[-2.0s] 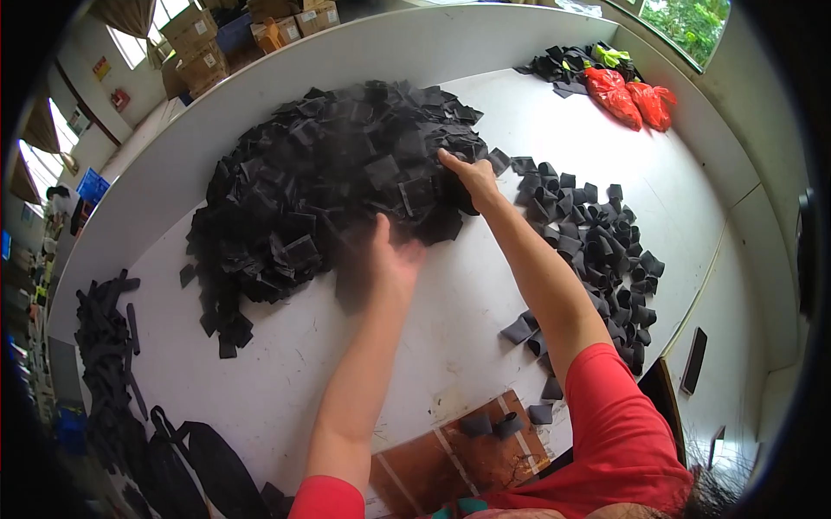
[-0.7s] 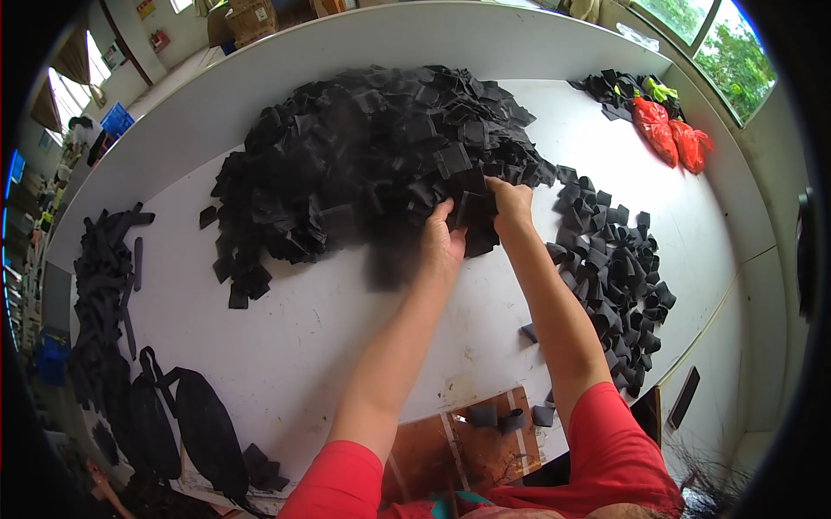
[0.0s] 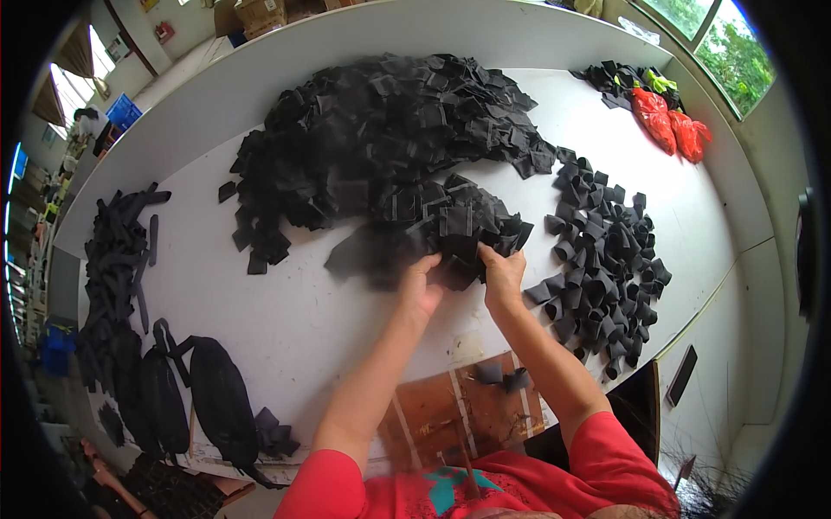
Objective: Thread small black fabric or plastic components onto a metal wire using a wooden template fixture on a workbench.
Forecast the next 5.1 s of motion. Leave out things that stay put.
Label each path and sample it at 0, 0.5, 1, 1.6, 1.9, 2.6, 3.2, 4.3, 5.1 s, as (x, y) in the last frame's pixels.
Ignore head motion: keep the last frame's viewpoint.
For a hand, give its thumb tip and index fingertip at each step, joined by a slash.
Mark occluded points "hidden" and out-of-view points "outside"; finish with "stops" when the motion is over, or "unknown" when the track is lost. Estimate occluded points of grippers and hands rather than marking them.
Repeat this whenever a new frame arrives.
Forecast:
bunch of black fabric squares: (454, 231) (407, 285) (386, 325) (365, 339) (349, 347) (359, 363) (350, 394) (349, 401) (338, 376)
left hand: (437, 254)/(439, 247) (380, 320)/(385, 311) (344, 350)/(350, 338) (321, 359)/(332, 346) (306, 363)/(313, 353) (348, 346)/(328, 316) (339, 395)/(332, 360) (354, 249)/(359, 238) (371, 421)/(371, 401)
right hand: (476, 244)/(493, 235) (425, 320)/(438, 297) (393, 387)/(412, 350) (395, 380)/(390, 335) (385, 371)/(381, 350) (360, 345)/(370, 331) (393, 373)/(389, 348) (387, 227)/(390, 219) (413, 403)/(406, 375)

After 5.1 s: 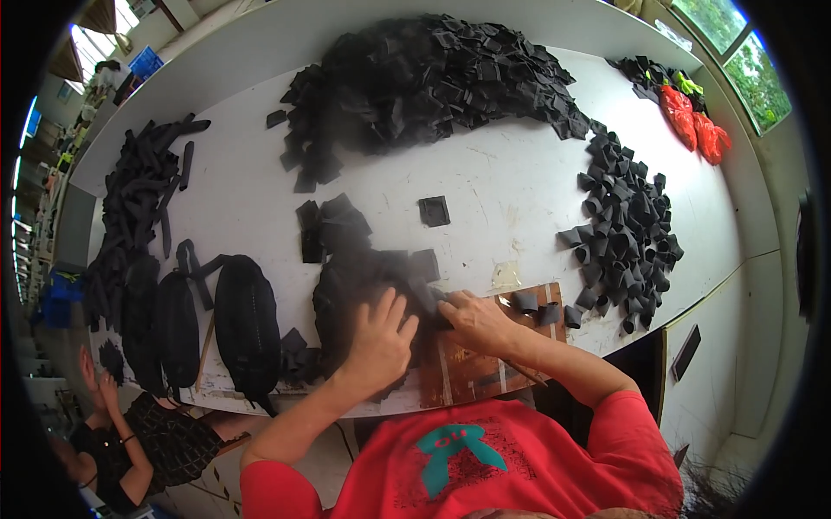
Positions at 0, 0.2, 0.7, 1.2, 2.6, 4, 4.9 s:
bunch of black fabric squares: (374, 305) (374, 304) (380, 304) (385, 310) stops
black fabric square: (434, 210) (434, 210) (434, 210) (434, 210) (434, 210) (434, 210) (438, 244)
left hand: (407, 349)/(410, 327) (425, 360)/(413, 320) (426, 349)/(421, 305) (450, 341)/(447, 300) (377, 321)/(368, 300) (365, 232)/(350, 203) (442, 235)/(435, 220)
right hand: (448, 335)/(445, 305) (445, 359)/(445, 303) (446, 326)/(460, 311) (511, 243)/(515, 236) (561, 134)/(576, 128) (534, 324)/(531, 314) (546, 290)/(543, 272)

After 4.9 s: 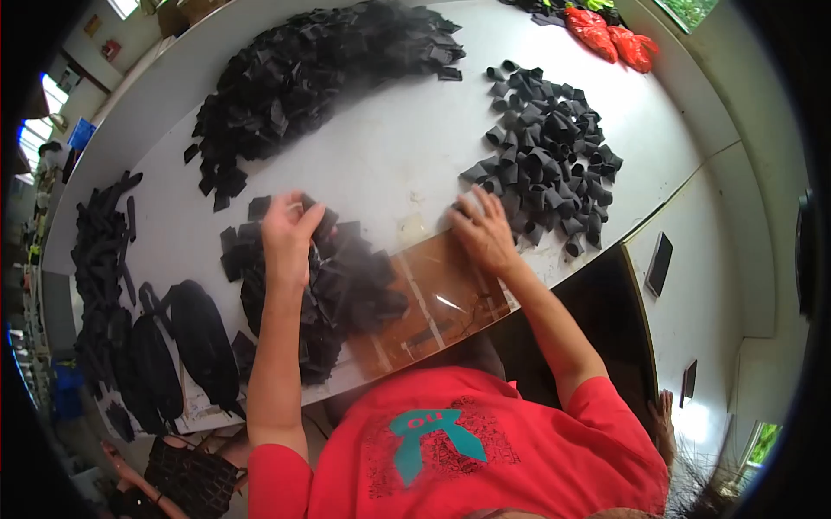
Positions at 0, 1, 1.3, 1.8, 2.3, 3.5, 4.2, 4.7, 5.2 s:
black fabric square: (316, 215) (408, 347) (416, 375) (424, 368) (424, 387) (412, 341) (413, 334) (408, 348) (393, 311)
left hand: (316, 206)/(309, 194) (393, 350)/(397, 350) (414, 349)/(417, 351) (387, 383)/(376, 381) (398, 386)/(406, 382) (407, 347)/(405, 344) (409, 349)/(407, 346) (396, 345)/(392, 332) (368, 309)/(373, 290)
right hand: (464, 230)/(454, 212) (425, 364)/(422, 358) (430, 365)/(431, 357) (441, 363)/(443, 360) (428, 378)/(426, 378) (423, 346)/(423, 338) (418, 349)/(422, 341) (422, 346)/(420, 348) (398, 294)/(403, 312)

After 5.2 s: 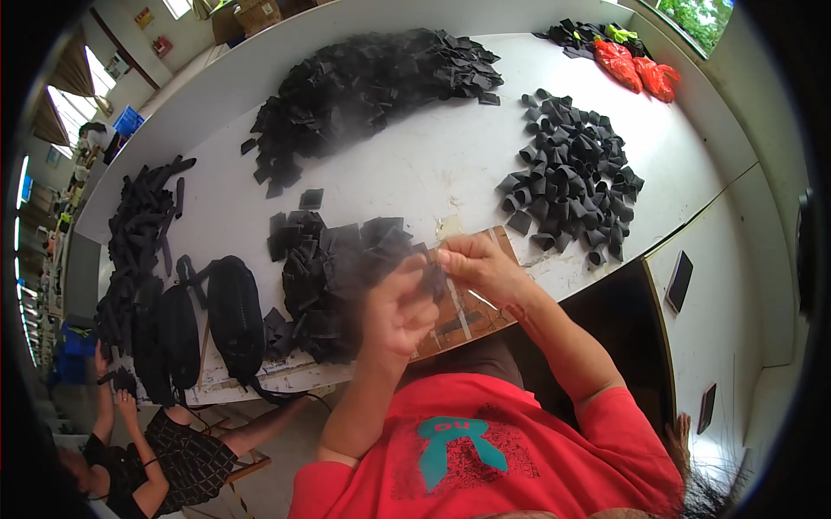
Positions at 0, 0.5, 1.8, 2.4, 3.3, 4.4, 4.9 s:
black fabric square: (434, 275) (440, 280) (425, 287) (428, 280) (343, 200) hidden hidden
left hand: (412, 273)/(418, 259) (424, 266)/(433, 249) (406, 281)/(414, 272) (416, 274)/(421, 269) (324, 203)/(327, 201) (446, 325)/(447, 325) (443, 323)/(441, 321)
right hand: (441, 254)/(443, 276) (446, 292)/(459, 253) (444, 281)/(442, 268) (453, 280)/(453, 272) (479, 311)/(479, 308) (451, 335)/(457, 321) (449, 329)/(451, 316)

